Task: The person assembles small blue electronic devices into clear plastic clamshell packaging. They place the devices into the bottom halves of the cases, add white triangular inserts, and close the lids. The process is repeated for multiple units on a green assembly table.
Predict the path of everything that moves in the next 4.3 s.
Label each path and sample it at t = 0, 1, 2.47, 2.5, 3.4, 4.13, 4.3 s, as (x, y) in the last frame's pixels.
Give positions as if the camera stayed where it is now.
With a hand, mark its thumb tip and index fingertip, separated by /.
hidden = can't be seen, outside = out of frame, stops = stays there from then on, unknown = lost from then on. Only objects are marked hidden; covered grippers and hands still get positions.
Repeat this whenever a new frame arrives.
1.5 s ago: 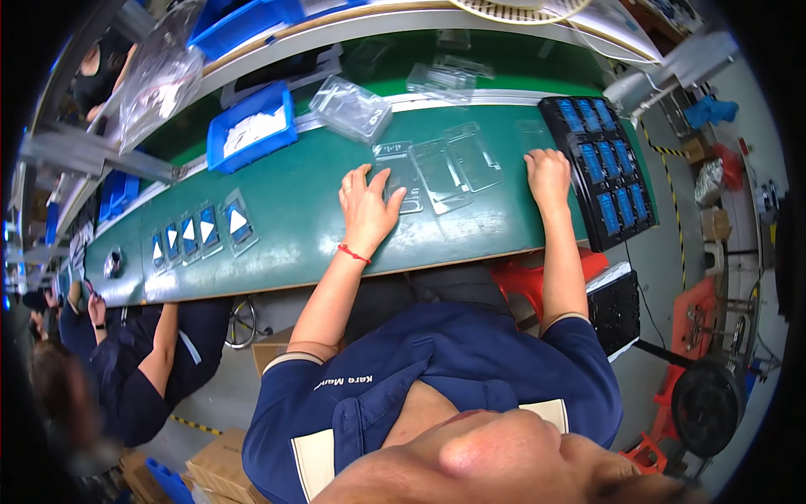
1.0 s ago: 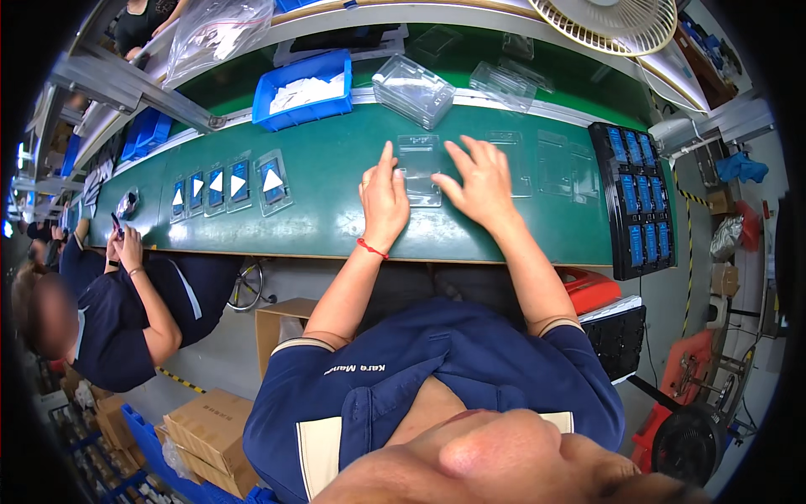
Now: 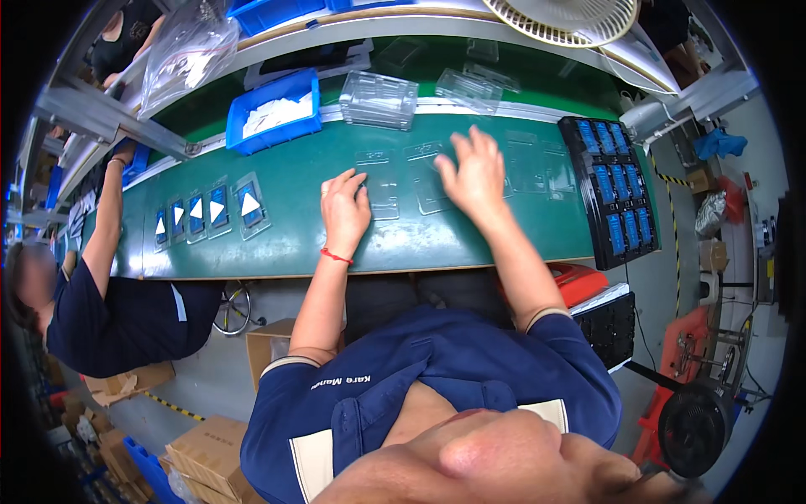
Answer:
blue phone battery: (645, 227) (645, 227) (645, 225) (639, 225) (617, 226) (621, 175) (611, 167)
blue phone battery: (631, 229) (631, 229) (631, 229) (631, 229) (619, 229) (621, 176) (612, 168)
blue phone battery: (616, 233) (616, 233) (616, 233) (616, 233) (618, 239) (623, 177) (613, 168)
blue phone battery: (620, 183) (620, 183) (620, 183) (620, 183) (620, 183) (620, 179) (611, 169)
left hand: (363, 189)/(363, 176) (328, 175)/(312, 153) (343, 196)/(328, 179) (343, 196)/(328, 179) (345, 199)/(332, 182) stops
right hand: (446, 158)/(460, 134) (473, 164)/(486, 130) (642, 218)/(649, 221) (636, 219)/(644, 221) (607, 229)/(623, 225) (608, 180)/(626, 177) (598, 174)/(617, 172)

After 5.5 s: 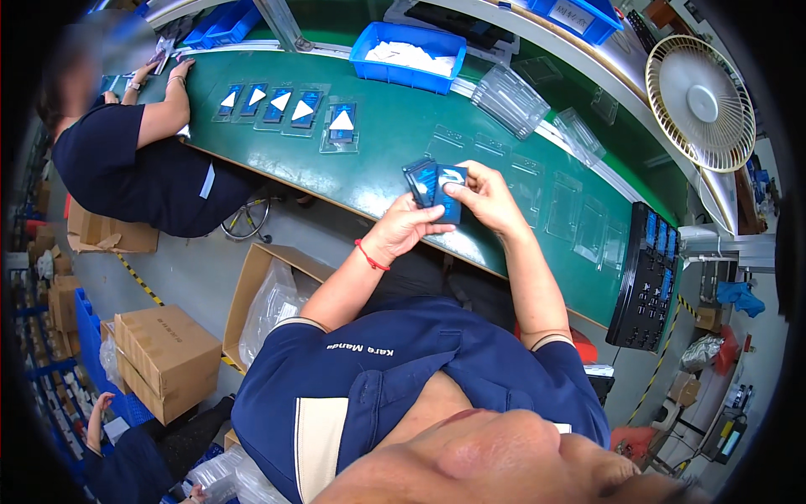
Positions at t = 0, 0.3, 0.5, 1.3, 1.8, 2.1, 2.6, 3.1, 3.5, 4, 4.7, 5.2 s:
blue phone battery: (450, 194) (460, 159) (443, 161) (428, 161) stops
blue phone battery: (424, 181) (400, 190) (405, 185) (458, 183) (480, 178) (464, 173) stops
blue phone battery: (423, 181) (397, 189) (401, 186) (428, 188) (454, 192) (462, 192) (519, 196) (497, 188) stops
blue phone battery: (419, 181) (390, 185) (395, 183) (418, 184) (441, 187) (441, 190) (487, 207) (485, 200) (577, 214) (553, 203) (534, 210) (534, 210)
blue phone battery: (416, 179) (383, 173) (384, 172) (407, 176) (429, 182) (427, 183) (472, 197) (476, 195) (508, 207) (525, 216) (597, 229) (577, 227)
left hand: (439, 208)/(449, 189) (402, 197)/(412, 173) (403, 197)/(409, 173) (439, 201)/(439, 184) (457, 202)/(459, 181) (462, 206)/(460, 185) (491, 222)/(498, 205) (487, 217)/(486, 194) (514, 224)/(519, 215) (532, 228)/(535, 221) (547, 246)/(559, 218) (530, 245)/(543, 223)
right hand: (447, 186)/(446, 174) (456, 154)/(464, 135) (442, 159)/(459, 144) (464, 183)/(471, 152) (483, 186)/(490, 161) (482, 186)/(496, 161) (524, 199)/(532, 181) (506, 202)/(525, 180) (577, 211)/(596, 199) (561, 207)/(566, 191) (599, 224)/(606, 220) (568, 233)/(577, 225)

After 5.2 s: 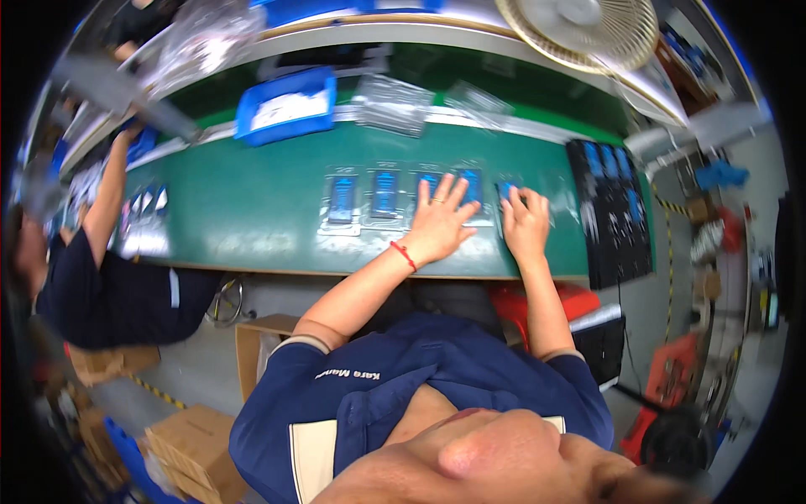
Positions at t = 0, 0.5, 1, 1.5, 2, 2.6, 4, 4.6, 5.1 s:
blue phone battery: (509, 195) (496, 197) (485, 192) stops
white triangular insert: hidden hidden hidden hidden (343, 165) (316, 202) stops
white triangular insert: hidden hidden hidden hidden (351, 168) (358, 193) stops
white triangular insert: hidden hidden hidden hidden hidden hidden (294, 94) (398, 203) (401, 199)
white triangular insert: hidden hidden hidden hidden hidden hidden (293, 94) (369, 192) (449, 191)
white triangular insert: hidden hidden hidden hidden hidden hidden (293, 94) (369, 193) (404, 213)
left hand: (472, 231)/(477, 204) (448, 234)/(454, 213) (280, 114)/(273, 112) (265, 99)/(268, 92) (330, 157)/(331, 148) (303, 129)/(297, 121) (287, 90)/(285, 88) (369, 192)/(368, 175) (401, 209)/(401, 171)
right hand: (507, 203)/(513, 191) (498, 201)/(509, 193) (471, 203)/(497, 180) (470, 202)/(492, 179) (364, 176)/(366, 161) (358, 202)/(363, 183) (367, 189)/(371, 182) (405, 187)/(406, 183) (447, 198)/(451, 192)

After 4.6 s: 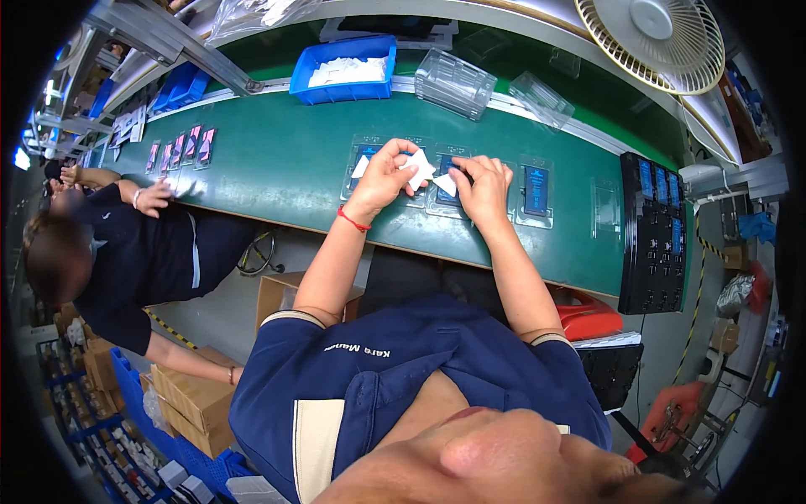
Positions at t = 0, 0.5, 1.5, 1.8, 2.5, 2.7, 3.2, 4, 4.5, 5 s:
clear plastic packaging tray: (361, 169) (361, 169) (361, 169) (311, 169) (223, 150) stops
clear plastic packaging tray: (405, 173) (405, 173) (405, 173) (344, 169) (245, 147) stops
clear plastic packaging tray: (447, 184) (447, 184) (447, 184) (390, 170) (272, 150) stops
clear plastic packaging tray: (493, 197) (493, 197) (490, 200) (438, 174) (302, 150) stops
clear plastic packaging tray: (535, 193) (535, 193) (486, 179) (472, 176) (338, 150) stops
blue phone battery: (363, 168) (363, 168) (363, 168) (310, 168) (224, 149) stops
blue phone battery: (405, 171) (405, 171) (405, 171) (344, 165) (246, 145) stops
blue phone battery: (448, 180) (448, 180) (448, 180) (390, 168) (295, 150) (270, 147) stops
blue phone battery: (494, 195) (494, 195) (490, 196) (436, 172) (304, 148) stops
blue phone battery: (535, 190) (535, 190) hidden hidden (338, 148) stops
white triangular insert: (361, 168) (361, 168) (361, 168) (309, 168) (222, 150) stops
white triangular insert: (405, 166) (405, 166) (405, 166) (353, 158) (246, 143) stops
white triangular insert: (445, 184) (448, 180) (448, 180) (397, 169) (298, 152) (267, 149) stops
white triangular insert: (417, 168) (498, 180) (491, 201) (437, 183) (302, 155) stops
white triangular insert: (417, 169) (449, 195) hidden hidden (338, 150) stops
left hand: (417, 168)/(418, 151) (447, 189)/(452, 152) (376, 99)/(367, 81) (388, 165)/(364, 135) (311, 121)/(299, 107) (416, 104)/(409, 104) (407, 107)/(414, 106) (422, 107)/(435, 98) (458, 107)/(451, 112) (447, 119)/(439, 119)
right hand: (453, 169)/(455, 165) (494, 188)/(499, 182) (498, 239)/(501, 186) (450, 211)/(448, 170) (345, 160)/(347, 125) (375, 141)/(379, 119) (385, 148)/(389, 126) (448, 164)/(447, 147) (479, 143)/(483, 124) (586, 177)/(600, 165)

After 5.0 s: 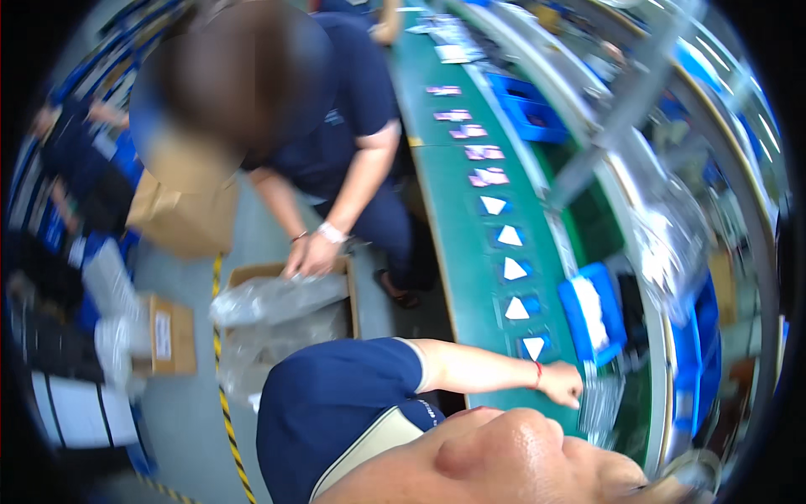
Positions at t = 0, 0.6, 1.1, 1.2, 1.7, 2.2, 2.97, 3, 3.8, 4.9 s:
clear plastic packaging tray: hidden hidden hidden hidden (600, 449) (609, 453) (556, 445) (556, 445) (531, 425) (529, 428)
clear plastic packaging tray: hidden hidden hidden hidden (603, 454) (611, 457) (566, 469) (565, 470) (535, 457) (535, 457)
clear plastic packaging tray: hidden hidden hidden hidden (611, 470) (617, 466) (570, 478) (569, 478) hidden outside
left hand: (572, 409)/(569, 400) (563, 396)/(560, 392) (560, 380)/(559, 378) (560, 382)/(560, 380) (560, 387)/(559, 386) (564, 390)/(562, 387) (562, 443)/(555, 441) (562, 442)/(554, 441) (563, 418)/(546, 419) (547, 414)/(553, 401)
right hand: (551, 500)/(564, 503) outside outside outside (578, 463)/(603, 466) (588, 461)/(610, 466) (551, 470)/(561, 469) (550, 474)/(560, 475) (556, 477)/(562, 488) outside

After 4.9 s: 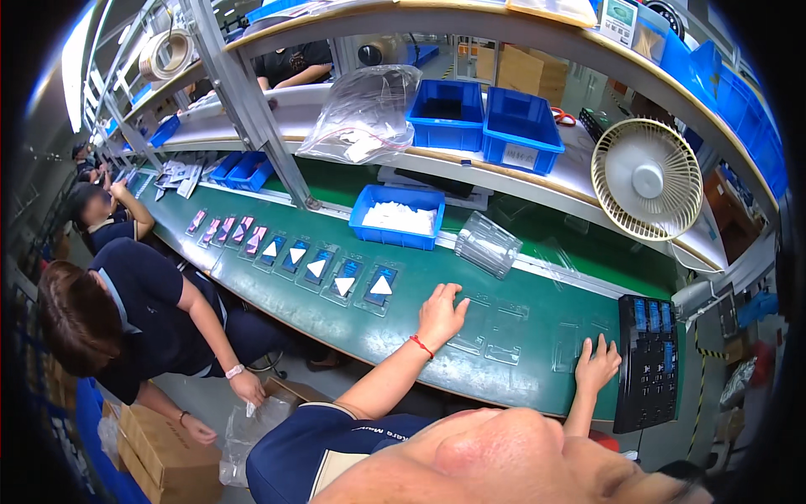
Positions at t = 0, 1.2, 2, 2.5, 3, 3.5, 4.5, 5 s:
clear plastic packaging tray: (597, 350) (565, 345) stops
blue phone battery: (669, 355) (667, 353) (665, 314) (656, 306) (658, 298) (642, 302) (484, 317) (469, 318)
bunch of blue phone batteries: (652, 316) (652, 316) (652, 316) (652, 316) (656, 302) (641, 311) (434, 332) (434, 334)
left hand: (466, 301)/(458, 290) (458, 300)/(454, 287) (455, 297)/(454, 293) (458, 298)/(456, 293) (461, 296)/(459, 294) (462, 292)/(461, 291) (433, 339)/(443, 324) (435, 339)/(441, 327)
right hand: (589, 342)/(603, 337) (663, 355)/(672, 354) (658, 317)/(674, 313) (649, 312)/(663, 308) (647, 306)/(661, 303) (635, 307)/(650, 305) (479, 309)/(485, 297) (463, 317)/(479, 299)

